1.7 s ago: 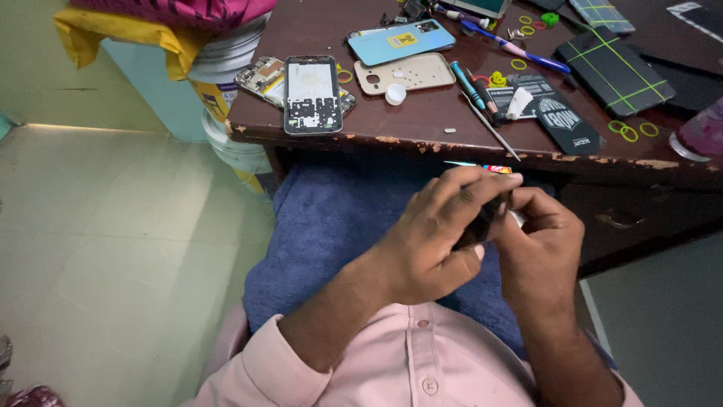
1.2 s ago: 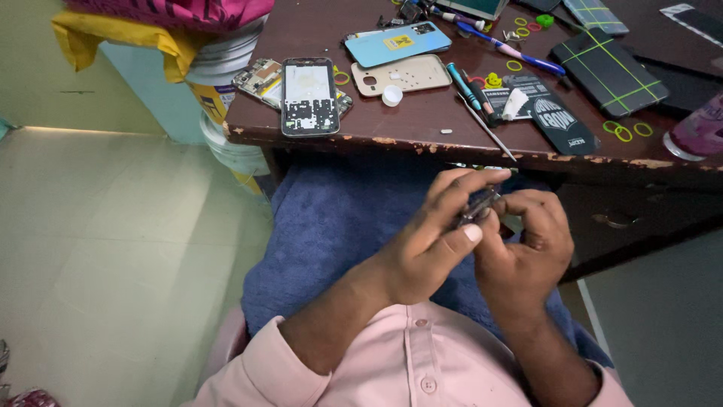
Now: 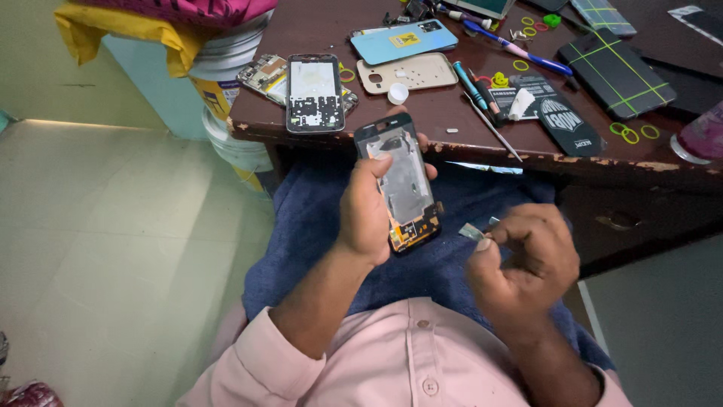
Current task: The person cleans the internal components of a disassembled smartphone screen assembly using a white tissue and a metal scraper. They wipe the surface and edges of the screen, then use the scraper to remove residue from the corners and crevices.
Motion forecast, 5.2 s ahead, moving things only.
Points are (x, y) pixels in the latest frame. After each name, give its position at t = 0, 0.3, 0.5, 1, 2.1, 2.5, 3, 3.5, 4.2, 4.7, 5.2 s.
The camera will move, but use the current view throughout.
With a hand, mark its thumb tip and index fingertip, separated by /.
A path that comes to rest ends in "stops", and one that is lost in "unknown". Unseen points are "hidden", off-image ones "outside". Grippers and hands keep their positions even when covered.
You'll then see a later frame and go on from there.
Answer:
black smartphone screen assembly: (400, 184) (403, 186) (409, 189) (405, 190) (405, 188) (405, 158) (464, 246) (462, 225) stops
small metal scraper blade: (479, 231) (532, 200) (543, 221) (471, 219) (485, 232) (470, 206) (499, 199) (525, 189) (517, 189) (513, 190) (510, 193)
left hand: (384, 160)/(402, 118) (365, 146)/(429, 140) (353, 135)/(430, 136) (349, 134)/(420, 127) (375, 155)/(417, 127) (401, 166)/(360, 108) (469, 231)/(478, 191) (476, 208)/(480, 180) (482, 202)/(483, 171) stops
right hand: (488, 240)/(496, 239) (560, 207)/(549, 223) (573, 192)/(568, 210) (486, 235)/(493, 219) (489, 238)/(501, 231) (480, 215)/(463, 211) (505, 216)/(506, 212) (530, 198)/(532, 179) (526, 195)/(527, 186) (522, 197)/(523, 192) (522, 199)/(522, 196)

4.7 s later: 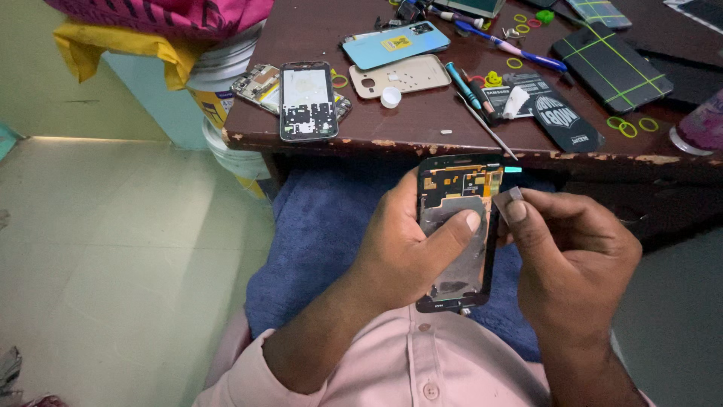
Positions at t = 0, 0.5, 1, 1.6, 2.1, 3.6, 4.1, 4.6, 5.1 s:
black smartphone screen assembly: (458, 234) (456, 236) (459, 237) (441, 234) (438, 234) (443, 239) (415, 205) (442, 225) (460, 234)
small metal scraper blade: (507, 200) (503, 204) (526, 211) (471, 211) (469, 218) (496, 201) (543, 187) (526, 200) (519, 207)
left hand: (473, 217)/(475, 181) (473, 218)/(476, 179) (472, 216)/(475, 184) (470, 211)/(463, 204) (447, 183)/(446, 188) (478, 227)/(468, 213) (429, 182)/(380, 104) (462, 204)/(456, 167) (481, 219)/(480, 174)
right hand: (516, 208)/(517, 201) (516, 210)/(516, 206) (535, 212)/(537, 216) (477, 219)/(476, 211) (479, 219)/(478, 216) (513, 202)/(507, 203) (586, 195)/(568, 189) (524, 214)/(517, 199) (529, 212)/(529, 210)

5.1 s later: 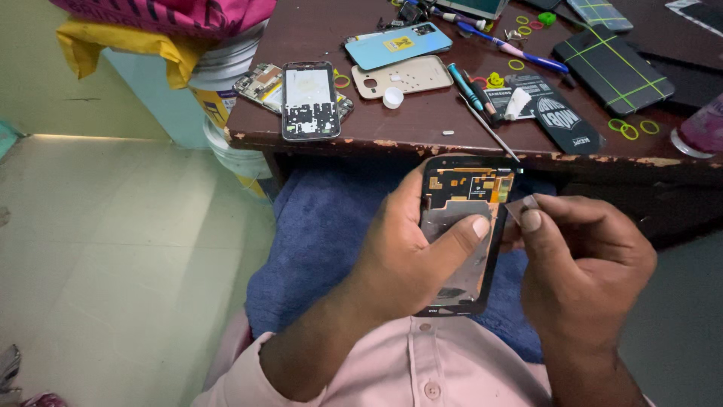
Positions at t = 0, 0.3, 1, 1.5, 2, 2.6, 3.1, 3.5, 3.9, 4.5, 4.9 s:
small metal scraper blade: (521, 208) (516, 206) (511, 208) (514, 210) (510, 212) (508, 213) (507, 216) (512, 227) (518, 218) (515, 216) (508, 216)
right hand: (531, 213)/(531, 211) (526, 212)/(526, 210) (521, 213)/(520, 212) (524, 213)/(525, 215) (519, 213)/(519, 212) (519, 215)/(516, 212) (517, 217)/(517, 216) (524, 231)/(529, 223) (529, 220)/(534, 219) (522, 219)/(524, 225) (519, 221)/(517, 222)

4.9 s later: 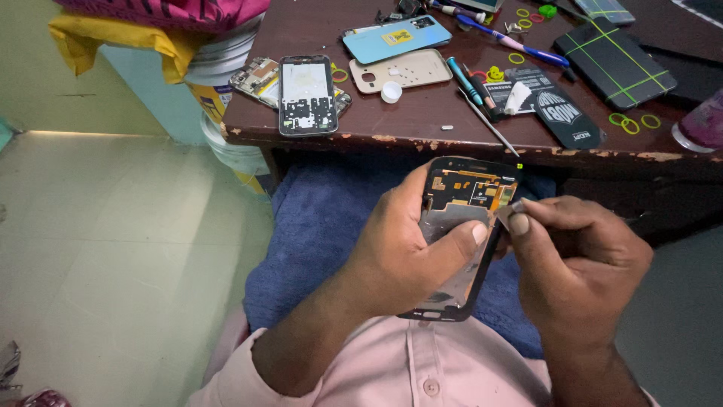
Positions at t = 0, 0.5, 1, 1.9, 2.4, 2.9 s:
black smartphone screen assembly: (459, 239) (456, 240) (458, 238) (456, 235) (448, 223) (465, 194)
small metal scraper blade: (508, 211) (505, 212) (517, 213) (504, 212) (518, 196) hidden
left hand: (478, 229)/(483, 184) (479, 229)/(483, 185) (483, 229)/(487, 181) (475, 224)/(480, 179) (461, 211)/(469, 161) (462, 220)/(466, 159)
right hand: (519, 217)/(518, 218) (515, 218)/(515, 212) (525, 218)/(529, 216) (513, 216)/(516, 215) (528, 214)/(538, 191) (468, 198)/(477, 183)

